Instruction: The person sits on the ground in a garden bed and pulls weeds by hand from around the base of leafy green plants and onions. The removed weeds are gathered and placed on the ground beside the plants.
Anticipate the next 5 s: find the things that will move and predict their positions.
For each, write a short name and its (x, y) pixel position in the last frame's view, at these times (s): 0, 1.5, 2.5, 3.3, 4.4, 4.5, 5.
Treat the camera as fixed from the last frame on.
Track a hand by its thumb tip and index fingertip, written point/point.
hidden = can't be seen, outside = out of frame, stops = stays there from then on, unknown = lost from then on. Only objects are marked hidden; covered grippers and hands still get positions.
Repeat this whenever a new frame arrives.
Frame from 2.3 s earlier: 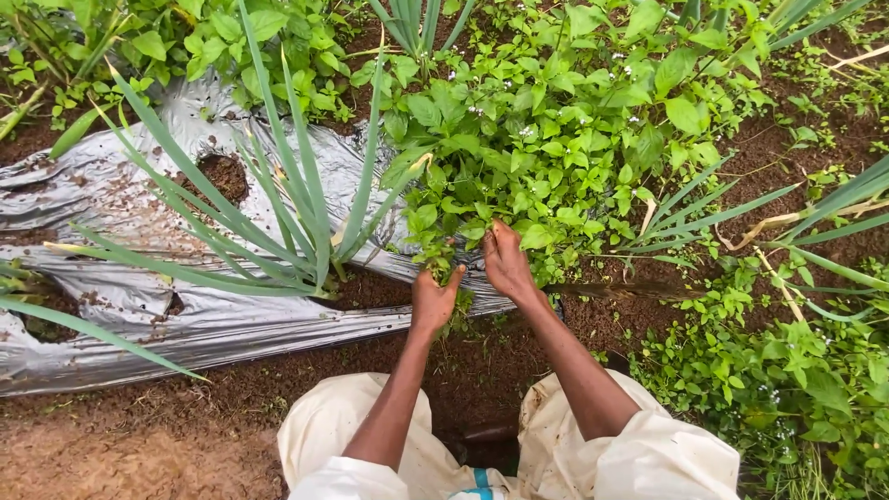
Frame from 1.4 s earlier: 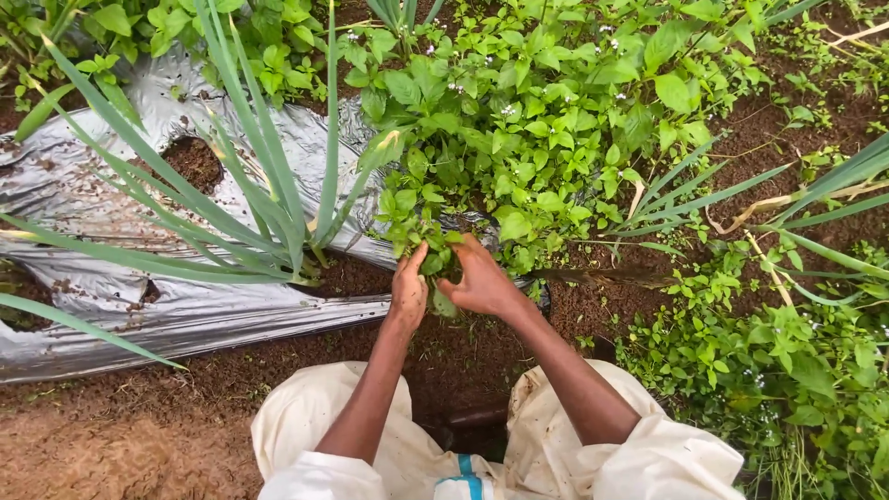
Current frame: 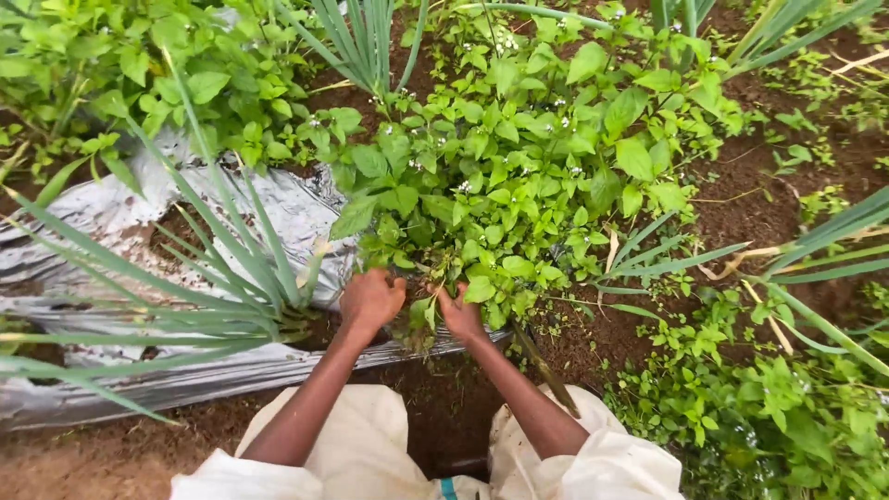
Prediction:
bunch of leafy green weeds: (414, 289) (406, 222) (375, 221) (348, 222) (511, 293) (514, 297) (507, 283)
left hand: (399, 287)/(398, 302) (403, 230)/(409, 231) (383, 227)/(388, 216) (360, 243)/(361, 271) (495, 315)/(502, 292) (491, 316)/(504, 297) (479, 295)/(496, 271)
right hand: (431, 301)/(435, 306) (452, 281)/(475, 289) (443, 247)/(453, 235) (430, 265)/(420, 240) (447, 376)/(465, 392) (446, 378)/(462, 393) (438, 368)/(448, 369)

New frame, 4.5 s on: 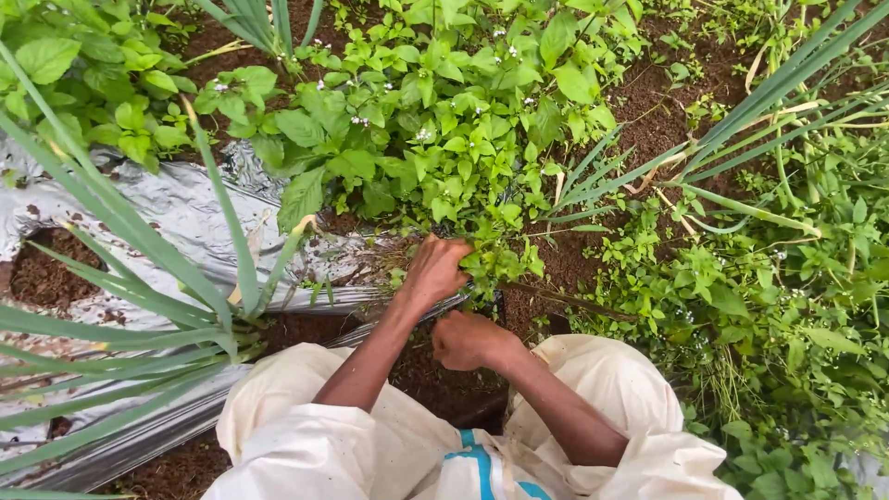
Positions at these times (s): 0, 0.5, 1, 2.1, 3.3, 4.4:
bunch of leafy green weeds: (479, 254) (468, 242) (448, 239) (359, 212) (439, 217) (416, 211)
left hand: (461, 278)/(469, 257) (443, 261)/(454, 233) (430, 260)/(424, 231) (418, 214)/(399, 193) (452, 243)/(420, 230) (426, 244)/(420, 229)
right hand: (436, 350)/(456, 360) (427, 343)/(435, 341) (431, 338)/(437, 337) (426, 327)/(422, 312) (472, 244)/(480, 257) (512, 197)/(497, 201)

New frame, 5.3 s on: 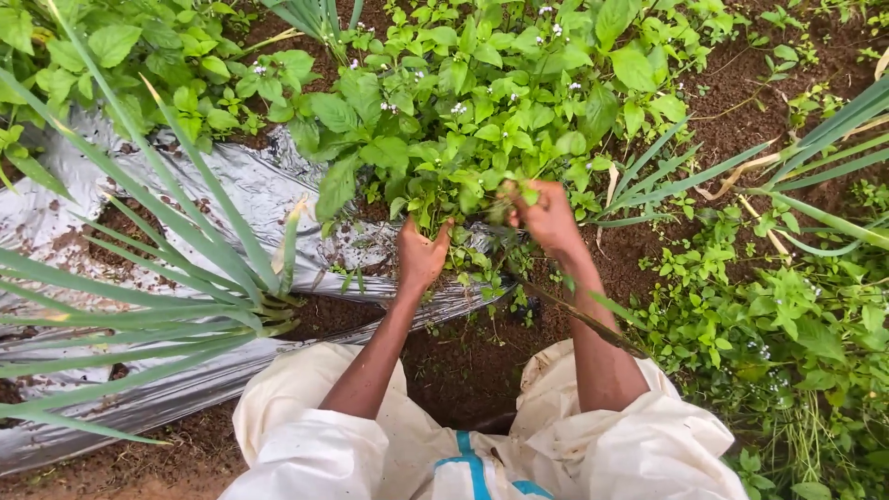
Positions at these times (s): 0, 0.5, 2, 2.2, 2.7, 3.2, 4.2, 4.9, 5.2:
bunch of leafy green weeds: (433, 197) (438, 202) (438, 203) (437, 203) (435, 206) (433, 204) (432, 202) (484, 269) (426, 230)
left hand: (446, 227)/(423, 218) (454, 226)/(444, 230) (448, 231)/(442, 218) (450, 236)/(441, 222) (443, 239)/(437, 221) (445, 233)/(438, 218) (444, 229)/(430, 225) (467, 284)/(477, 274) (404, 260)/(411, 242)
right hand: (514, 196)/(502, 199) (488, 224)/(509, 227) (574, 160)/(564, 165) (539, 221)/(537, 216) (519, 235)/(508, 218) (545, 224)/(540, 213) (536, 316)/(533, 319) (477, 345)/(488, 357) (461, 328)/(474, 342)

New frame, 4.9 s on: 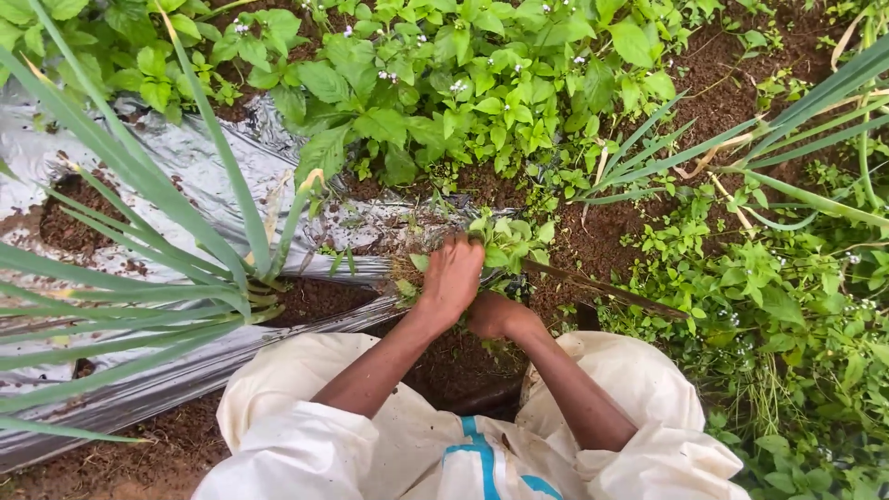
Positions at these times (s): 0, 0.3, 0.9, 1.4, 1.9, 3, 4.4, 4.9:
bunch of leafy green weeds: (479, 250) (424, 210) (399, 188) (388, 186) (411, 183) (387, 188) (383, 177) (386, 163)
left hand: (463, 265)/(472, 255) (402, 242)/(408, 224) (409, 196)/(374, 200) (384, 204)/(387, 210) (419, 215)/(415, 194) (399, 215)/(393, 237) (394, 215)/(367, 202) (408, 211)/(384, 186)
right hand: (471, 326)/(481, 338) (459, 309)/(471, 323) (419, 236)/(422, 242) (441, 214)/(445, 192) (481, 223)/(481, 220) (408, 200)/(394, 184) (451, 100)/(429, 124) (411, 221)/(416, 213)

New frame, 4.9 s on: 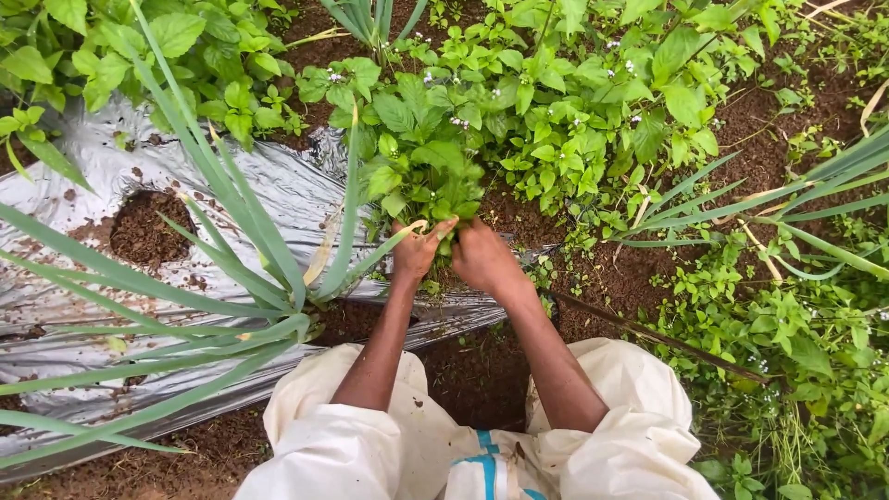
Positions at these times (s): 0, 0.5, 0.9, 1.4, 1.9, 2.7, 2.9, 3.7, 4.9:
bunch of leafy green weeds: (431, 194) (405, 208) (402, 208) (398, 202) (404, 201) (404, 216) (396, 217) (410, 206) (415, 232)
left hand: (447, 240)/(424, 214) (425, 250)/(407, 242) (438, 246)/(423, 242) (424, 237)/(412, 231) (423, 233)/(407, 232) (427, 243)/(393, 234) (425, 240)/(396, 228) (421, 239)/(411, 241) (436, 248)/(408, 245)
right hand: (455, 253)/(457, 244) (459, 183)/(462, 167) (452, 167)/(453, 153) (452, 164)/(443, 179) (477, 196)/(469, 212) (462, 208)/(452, 195) (442, 209)/(430, 198) (460, 199)/(448, 196) (447, 183)/(438, 178)

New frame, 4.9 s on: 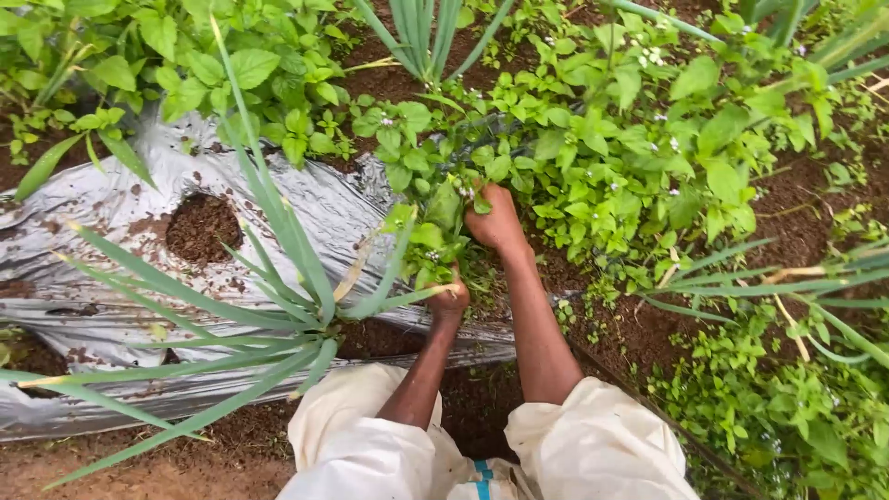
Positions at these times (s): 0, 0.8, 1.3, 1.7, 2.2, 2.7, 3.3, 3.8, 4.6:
bunch of leafy green weeds: (436, 247) (422, 228) (428, 222) (434, 221) (444, 212) (443, 218) (443, 219) (444, 212) (411, 209)
left hand: (454, 265)/(427, 259) (443, 254)/(429, 242) (448, 262)/(432, 245) (447, 258)/(422, 239) (464, 247)/(436, 238) (454, 255)/(433, 241) (454, 253)/(433, 241) (479, 250)/(432, 240) (425, 239)/(413, 245)
right hand: (471, 211)/(463, 205) (448, 178)/(438, 169) (472, 202)/(462, 190) (521, 188)/(508, 181) (474, 270)/(462, 267) (494, 239)/(502, 230) (508, 257)/(500, 249) (483, 280)/(475, 269) (503, 291)/(508, 268)

